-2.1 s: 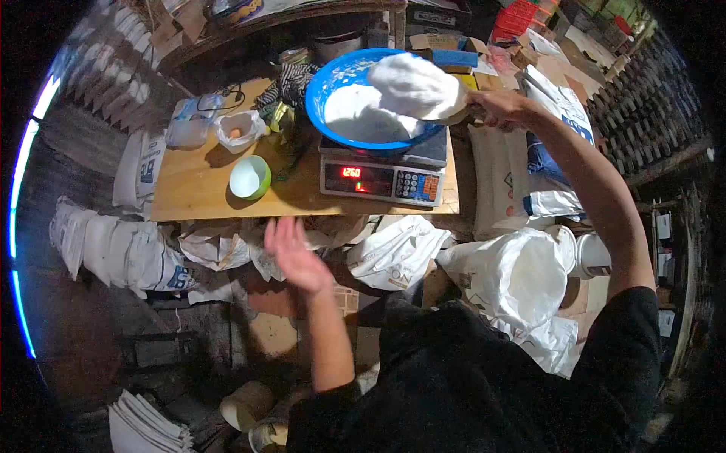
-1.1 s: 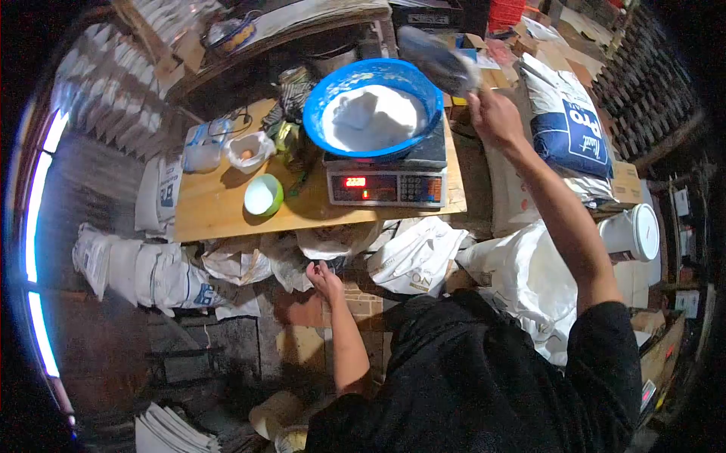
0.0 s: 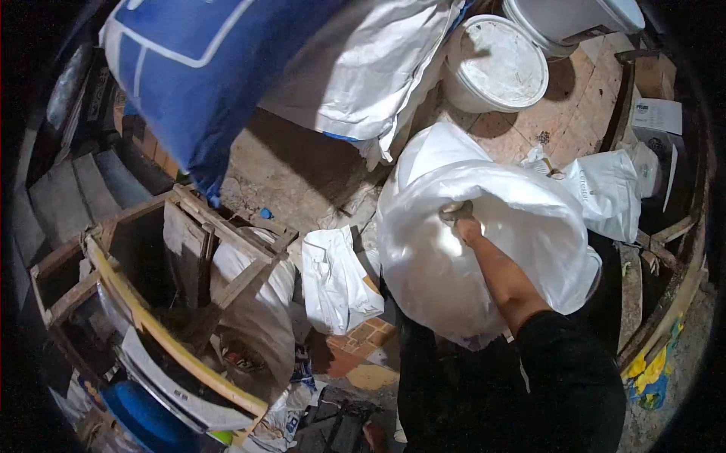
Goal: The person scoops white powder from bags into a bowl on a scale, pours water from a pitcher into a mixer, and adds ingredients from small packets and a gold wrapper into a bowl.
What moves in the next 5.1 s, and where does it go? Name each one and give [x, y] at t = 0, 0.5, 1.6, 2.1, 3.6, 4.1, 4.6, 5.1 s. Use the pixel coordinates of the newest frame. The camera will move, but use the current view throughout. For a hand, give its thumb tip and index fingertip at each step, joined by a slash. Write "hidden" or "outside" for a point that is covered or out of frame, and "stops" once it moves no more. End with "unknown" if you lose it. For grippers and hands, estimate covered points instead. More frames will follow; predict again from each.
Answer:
metal scoop: [456, 212] [453, 221] [485, 249] [519, 301] hidden outside outside outside
left hand: [372, 416]/[374, 417] [377, 407]/[380, 408] [339, 415]/[342, 415] [330, 409]/[334, 401] [343, 406]/[348, 398] [353, 410]/[358, 405] [373, 419]/[377, 413] [340, 415]/[340, 408]
right hand: [458, 226]/[460, 230] [457, 222]/[457, 215] [507, 287]/[507, 291] [537, 335]/[530, 332] unknown

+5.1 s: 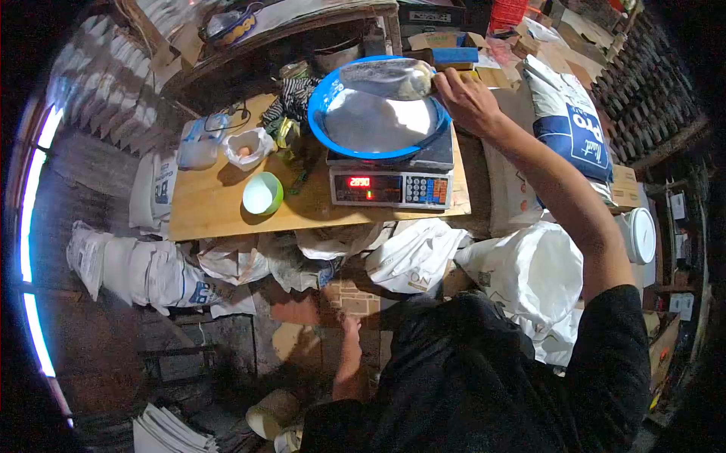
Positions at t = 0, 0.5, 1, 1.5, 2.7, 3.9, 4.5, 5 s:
metal scoop: [389, 79] [583, 230] [519, 287] [513, 287] hidden [572, 220] [416, 82] [413, 82]
left hand: [349, 313]/[345, 313] [384, 306]/[378, 305] [392, 316]/[393, 321] [385, 355]/[384, 361] [382, 356]/[379, 363] [379, 302]/[377, 306] [360, 341]/[359, 340] [355, 338]/[355, 337]
right hand: [437, 93]/[442, 80] [585, 254]/[579, 263] [518, 290]/[515, 297] [510, 291]/[508, 297] [514, 275]/[516, 275] [595, 249]/[587, 266] [457, 77]/[480, 95] [451, 74]/[478, 94]

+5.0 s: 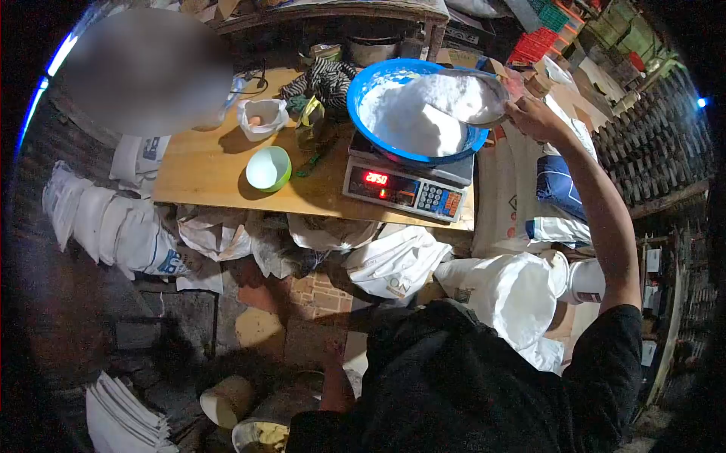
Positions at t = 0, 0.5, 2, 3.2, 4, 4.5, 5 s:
metal scoop: [465, 97] [469, 101] [470, 99] [468, 103] [472, 105] [477, 106] [550, 257]
left hand: [331, 335]/[331, 334] [327, 331]/[328, 333] [324, 329]/[332, 333] [329, 328]/[332, 332] [331, 331]/[331, 333] [335, 330]/[332, 332] [362, 308]/[354, 308]
right hand: [505, 101]/[519, 125] [508, 108]/[523, 130] [511, 107]/[522, 127] [510, 109]/[519, 126] [511, 114]/[519, 127] [519, 123]/[520, 150] [565, 282]/[556, 293]

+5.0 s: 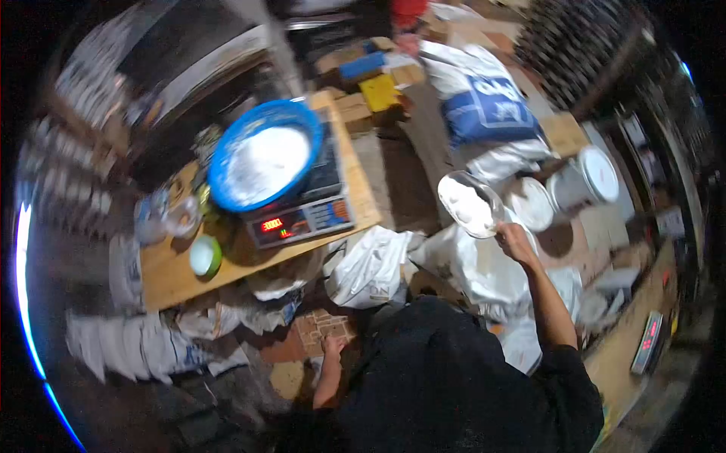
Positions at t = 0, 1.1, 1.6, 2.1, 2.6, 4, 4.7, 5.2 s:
blue plastic basin: [265, 155] [265, 155] [265, 155] [265, 156] [262, 160] [152, 273] stops
small green bowl: [205, 256] [205, 256] [205, 256] [205, 256] [205, 256] [200, 255] [266, 175] [272, 163]
left hand: [332, 330]/[329, 332] [317, 385]/[318, 386] [215, 312]/[211, 306] [212, 183]/[219, 192] [206, 189]/[202, 195] [126, 300]/[125, 301] [151, 288]/[150, 288] [184, 285]/[181, 285]
right hand: [500, 224]/[500, 238] [415, 273]/[418, 272] [332, 198]/[335, 192] [321, 133]/[322, 132] [318, 131]/[324, 128] [193, 258]/[203, 252] [270, 185]/[272, 182] [292, 253]/[299, 240]

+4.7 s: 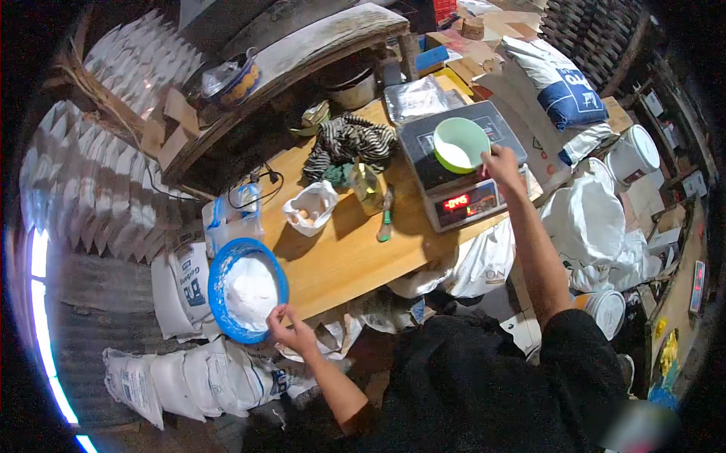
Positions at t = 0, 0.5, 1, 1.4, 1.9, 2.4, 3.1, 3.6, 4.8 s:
left hand: [289, 307]/[284, 309] [350, 292]/[343, 294] [350, 280]/[345, 281] [316, 303]/[312, 302] [309, 306]/[307, 302] [447, 326]/[443, 320] [506, 355]/[502, 353] [541, 334]/[539, 332] [524, 349]/[519, 347]
right hand: [481, 153]/[477, 151] [501, 225]/[507, 211] [507, 228]/[513, 218] [485, 220]/[486, 223] outside/[387, 436] [494, 451]/[507, 446] outside unknown

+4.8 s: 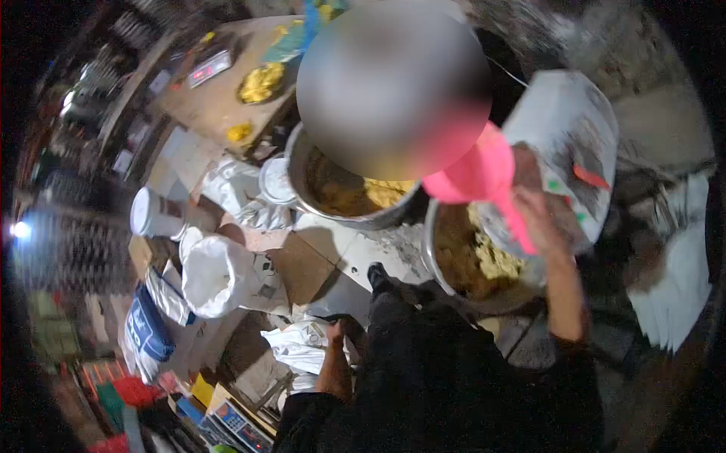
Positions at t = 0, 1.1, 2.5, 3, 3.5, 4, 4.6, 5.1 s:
pink plastic pitcher: [471, 168] [463, 284] [457, 283] [456, 284] [453, 282] [454, 283] [458, 279] [459, 274]
left hand: [339, 316]/[341, 320] [352, 319]/[351, 321] stops
right hand: [511, 187]/[500, 199] [487, 294]/[475, 300] [487, 293]/[473, 310] [487, 294]/[475, 313] [486, 293]/[474, 313] [487, 292]/[478, 309] [489, 292]/[482, 306] [487, 288]/[481, 300]

